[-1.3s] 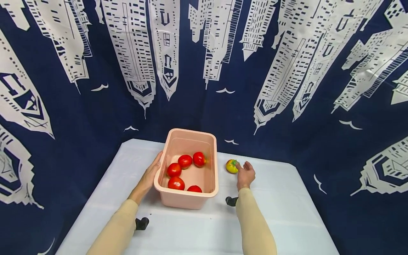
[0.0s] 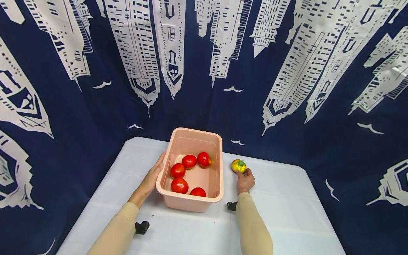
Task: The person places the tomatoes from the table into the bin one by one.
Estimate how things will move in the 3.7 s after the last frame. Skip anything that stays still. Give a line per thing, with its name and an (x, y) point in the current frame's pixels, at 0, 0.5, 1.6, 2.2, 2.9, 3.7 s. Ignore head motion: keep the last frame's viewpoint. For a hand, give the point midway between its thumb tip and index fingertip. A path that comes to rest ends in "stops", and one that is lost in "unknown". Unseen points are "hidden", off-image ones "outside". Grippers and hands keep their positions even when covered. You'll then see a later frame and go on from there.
yellow and red tomato with green stem: (239, 166) (239, 166) (245, 153) (240, 139) (218, 130) (191, 174)
right hand: (248, 170) (246, 167) (252, 154) (248, 140) (225, 131) (225, 133)

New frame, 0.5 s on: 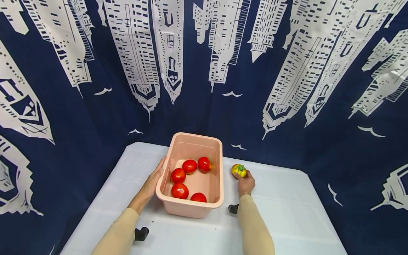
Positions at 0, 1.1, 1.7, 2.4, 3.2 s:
yellow and red tomato with green stem: (239, 171) (245, 157) (239, 143) (218, 135) (191, 179)
right hand: (246, 172) (253, 158) (248, 144) (225, 135) (224, 137)

